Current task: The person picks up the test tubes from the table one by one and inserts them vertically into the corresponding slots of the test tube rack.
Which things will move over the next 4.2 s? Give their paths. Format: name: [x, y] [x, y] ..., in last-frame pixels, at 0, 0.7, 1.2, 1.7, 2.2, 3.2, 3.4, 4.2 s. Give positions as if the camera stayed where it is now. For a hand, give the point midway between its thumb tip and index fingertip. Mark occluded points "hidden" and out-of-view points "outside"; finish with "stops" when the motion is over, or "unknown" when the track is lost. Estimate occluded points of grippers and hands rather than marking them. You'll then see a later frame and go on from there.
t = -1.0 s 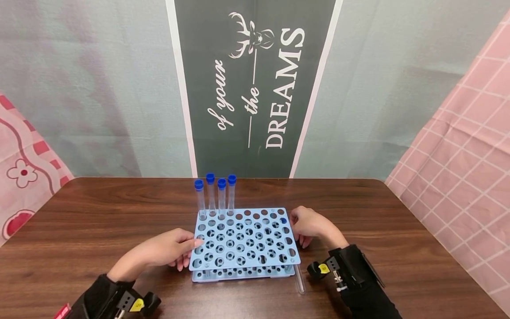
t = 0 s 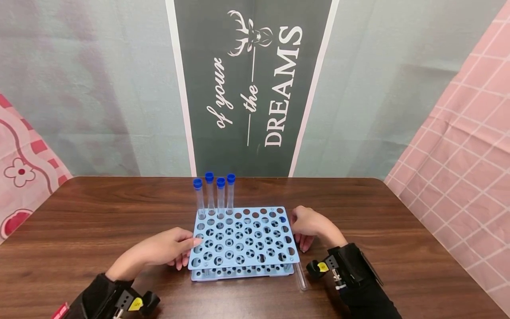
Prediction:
clear test tube with blue cap: [298, 267] [299, 259] [299, 254] [299, 251] [300, 248] [303, 241] [303, 238] [305, 231]
right hand: [295, 233] [295, 238] [295, 237] [297, 236] [297, 234] [302, 227] [303, 225] [309, 219]

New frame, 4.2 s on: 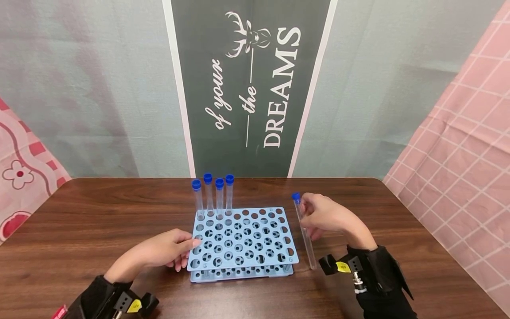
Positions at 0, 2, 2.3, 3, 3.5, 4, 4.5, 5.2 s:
clear test tube with blue cap: [304, 231] [305, 222] [304, 219] [303, 215] [303, 214] [302, 210] [300, 205] [297, 200]
right hand: [308, 220] [311, 214] [311, 211] [311, 208] [310, 207] [310, 204] [308, 199] [304, 192]

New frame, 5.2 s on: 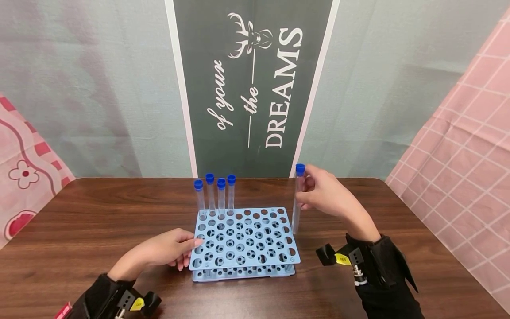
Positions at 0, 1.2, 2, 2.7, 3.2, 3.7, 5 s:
clear test tube with blue cap: [298, 200] [276, 199] [268, 199] [259, 197] [255, 197] [251, 196] [246, 193]
right hand: [306, 193] [282, 193] [274, 193] [265, 191] [261, 191] [257, 191] [252, 186]

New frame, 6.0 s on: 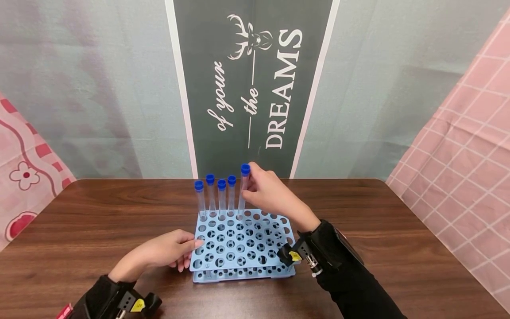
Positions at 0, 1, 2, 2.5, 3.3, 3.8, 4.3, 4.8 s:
clear test tube with blue cap: [243, 194] [242, 197] [241, 202] stops
right hand: [247, 188] [246, 191] [245, 197] [245, 199] [245, 201] [245, 201] [245, 203] [250, 204]

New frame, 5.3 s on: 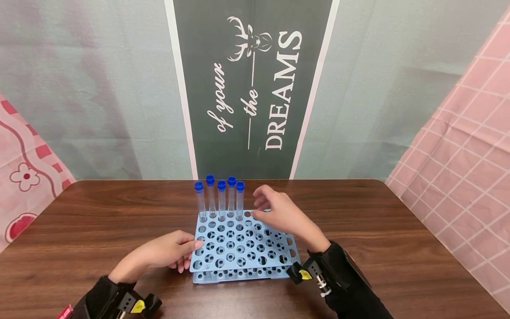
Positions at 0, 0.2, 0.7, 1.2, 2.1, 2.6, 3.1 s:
right hand: [258, 207] [259, 208] [267, 209] [272, 207] [290, 200] [300, 200] [307, 200]

